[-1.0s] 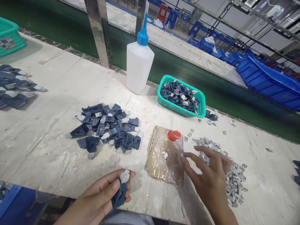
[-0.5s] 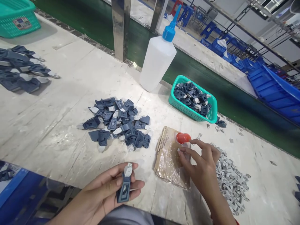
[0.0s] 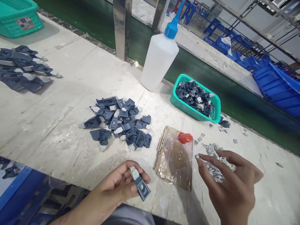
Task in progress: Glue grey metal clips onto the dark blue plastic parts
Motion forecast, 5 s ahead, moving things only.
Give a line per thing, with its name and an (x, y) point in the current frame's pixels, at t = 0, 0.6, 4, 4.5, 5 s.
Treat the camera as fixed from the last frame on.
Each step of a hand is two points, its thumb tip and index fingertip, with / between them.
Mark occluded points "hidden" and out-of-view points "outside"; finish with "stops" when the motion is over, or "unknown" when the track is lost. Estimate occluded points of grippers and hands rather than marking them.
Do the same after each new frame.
dark blue plastic part with pale tip: (141, 185) (147, 181) hidden hidden hidden
dark blue plastic part with pale tip: hidden hidden hidden (158, 192) (151, 189)
small grey metal clip: (197, 156) (168, 180) hidden hidden hidden
left hand: (139, 180)/(140, 174) (144, 178)/(150, 176) unknown
right hand: (198, 158)/(200, 155) (172, 179)/(175, 178) (208, 204)/(210, 196) (207, 204)/(203, 194) (205, 199)/(208, 193)

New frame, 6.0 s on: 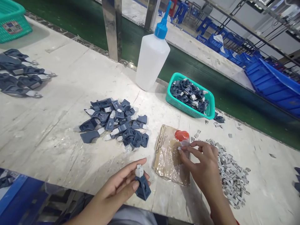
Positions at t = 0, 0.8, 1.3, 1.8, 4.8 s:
dark blue plastic part with pale tip: (142, 184) (146, 180) (146, 180) (146, 180) hidden
small grey metal clip: (179, 148) (179, 151) (177, 149) (183, 154) hidden
left hand: (141, 176)/(144, 162) (147, 174)/(150, 173) (147, 175)/(150, 173) (144, 177)/(148, 175) unknown
right hand: (183, 150)/(183, 149) (186, 156)/(187, 152) (181, 151)/(182, 149) (183, 160)/(185, 156) (204, 192)/(201, 192)

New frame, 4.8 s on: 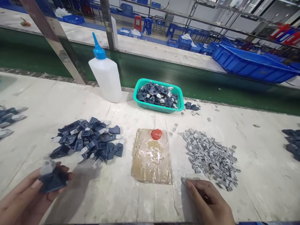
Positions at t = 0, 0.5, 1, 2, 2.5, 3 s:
dark blue plastic part with pale tip: hidden hidden (107, 201) (111, 191) (111, 191) (115, 188)
small grey metal clip: (183, 180) (186, 180) (184, 178) (152, 151) (152, 150) (162, 152)
right hand: (187, 186)/(188, 187) (188, 186)/(189, 181) (189, 190)/(188, 182) (154, 153)/(155, 151) (153, 152)/(154, 149) (159, 158)/(160, 153)

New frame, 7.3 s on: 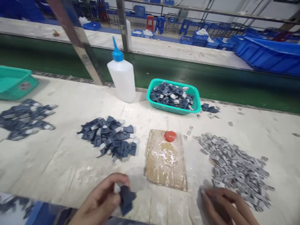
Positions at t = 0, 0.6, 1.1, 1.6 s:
dark blue plastic part with pale tip: (125, 198) (111, 205) (111, 207) (122, 199)
small grey metal clip: hidden (175, 161) (164, 152) (174, 152)
left hand: (124, 191)/(126, 178) (111, 185)/(115, 187) (110, 200)/(123, 176) (120, 192)/(125, 187)

